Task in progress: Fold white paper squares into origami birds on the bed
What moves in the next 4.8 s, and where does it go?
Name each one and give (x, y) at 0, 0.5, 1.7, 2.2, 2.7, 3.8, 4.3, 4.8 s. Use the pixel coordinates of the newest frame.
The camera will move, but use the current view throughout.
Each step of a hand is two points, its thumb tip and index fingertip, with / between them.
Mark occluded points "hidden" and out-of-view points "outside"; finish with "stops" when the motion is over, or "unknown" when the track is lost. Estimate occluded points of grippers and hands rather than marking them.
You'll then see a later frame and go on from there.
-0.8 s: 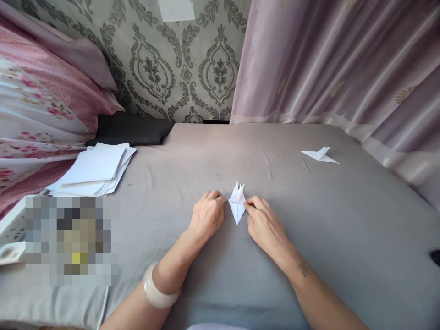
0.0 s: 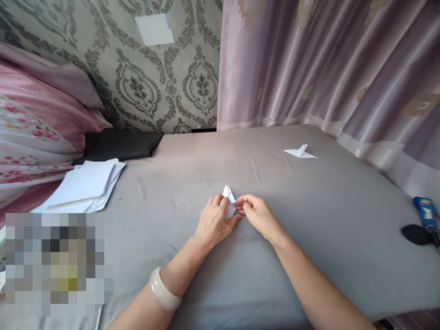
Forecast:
left hand: (238, 215)/(230, 205) (225, 202)/(228, 205) (216, 209)/(226, 206) (221, 208)/(225, 208) (221, 205)/(222, 209) (221, 204)/(220, 208) (225, 213)/(229, 213) (214, 210)/(222, 209)
right hand: (244, 205)/(234, 204) (246, 197)/(245, 191) (244, 208)/(232, 206) (239, 210)/(232, 207) (237, 208)/(235, 209) (236, 204)/(238, 210) (236, 212)/(227, 210) (246, 212)/(236, 212)

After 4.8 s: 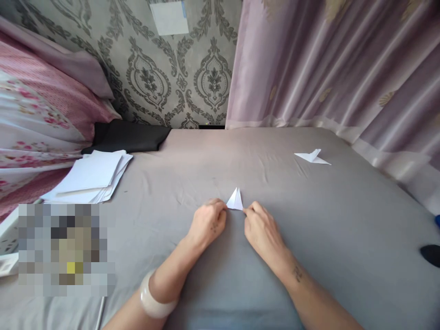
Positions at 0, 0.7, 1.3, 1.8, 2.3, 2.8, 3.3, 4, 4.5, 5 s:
white origami paper bird: (235, 201) (234, 213) (233, 209) (232, 207) (231, 206) (230, 205) (231, 205) (233, 209) (244, 207) (243, 208)
left hand: (219, 211)/(228, 211) (221, 210)/(231, 206) (226, 207)/(234, 207) (227, 206)/(229, 197) (219, 197)/(223, 194) (219, 205)/(225, 195) (225, 203)/(227, 209) (241, 201)/(238, 206) (257, 201)/(253, 202) (253, 197)/(255, 197)
right hand: (252, 216)/(242, 214) (249, 216)/(234, 215) (241, 209)/(238, 194) (235, 212)/(235, 190) (253, 205)/(248, 191) (239, 209)/(238, 201) (239, 206)/(234, 201) (240, 202)/(238, 205) (256, 206)/(251, 200) (253, 200)/(249, 198)

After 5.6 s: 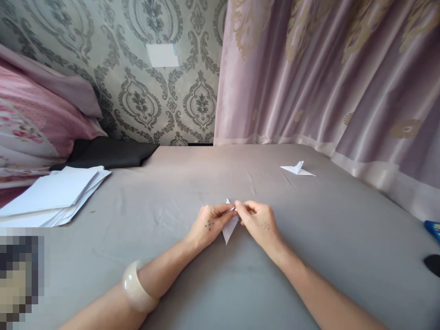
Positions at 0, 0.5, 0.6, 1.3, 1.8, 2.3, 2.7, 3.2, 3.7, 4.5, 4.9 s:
left hand: (238, 211)/(243, 210) (235, 210)/(241, 213) (235, 210)/(240, 214) (236, 210)/(238, 215) (237, 210)/(239, 219) (236, 210)/(240, 212) (235, 209)/(239, 210) (235, 209)/(239, 211) (236, 210)/(243, 210) (239, 211)/(243, 212) (237, 209)/(241, 213)

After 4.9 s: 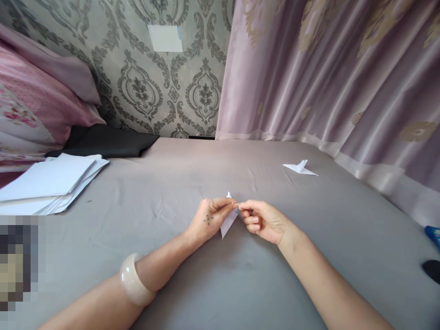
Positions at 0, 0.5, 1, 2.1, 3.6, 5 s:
white origami paper bird: (229, 217) (225, 214) (227, 211) (234, 202) (228, 212) (229, 213)
left hand: (238, 206)/(242, 210) (234, 200)/(237, 206) (234, 202)/(236, 201) (224, 209)/(232, 207) (228, 206)/(229, 212) (232, 206)/(236, 207)
right hand: (241, 207)/(243, 210) (237, 204)/(235, 200) (239, 202)/(238, 207) (232, 214)/(229, 210) (235, 206)/(233, 206) (234, 205)/(237, 208)

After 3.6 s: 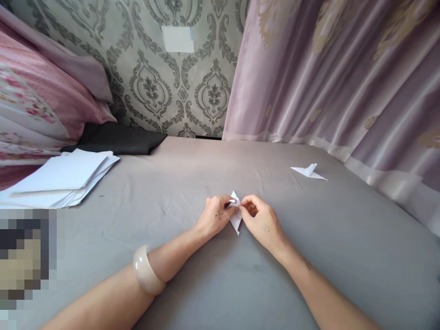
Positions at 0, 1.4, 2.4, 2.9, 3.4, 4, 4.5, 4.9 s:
white origami paper bird: (236, 213) (237, 214) (236, 210) (239, 210) (240, 205) (242, 201) (241, 198) (240, 199)
left hand: (236, 207)/(237, 213) (241, 207)/(244, 209) (239, 204)/(240, 207) (238, 206)/(238, 202) (220, 204)/(229, 196) (224, 200)/(231, 198) (230, 211)/(243, 210) (228, 209)/(241, 208)
right hand: (243, 208)/(242, 207) (243, 206)/(246, 209) (246, 204)/(246, 202) (246, 201)/(241, 204) (254, 216)/(252, 216) (268, 201)/(261, 197) (251, 208)/(242, 208) (246, 211)/(240, 208)

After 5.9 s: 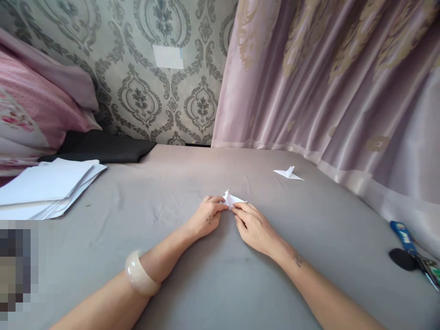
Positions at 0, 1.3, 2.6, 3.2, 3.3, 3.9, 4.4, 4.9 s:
white origami paper bird: (232, 200) (243, 182) (269, 170) (257, 168) (260, 165) (267, 165) stops
left hand: (218, 209)/(232, 209) (210, 202)/(219, 202) stops
right hand: (238, 216)/(227, 211) (250, 186)/(249, 189) (270, 183)/(273, 179) (255, 175)/(258, 173) (256, 174)/(260, 170) (261, 170)/(264, 171) stops

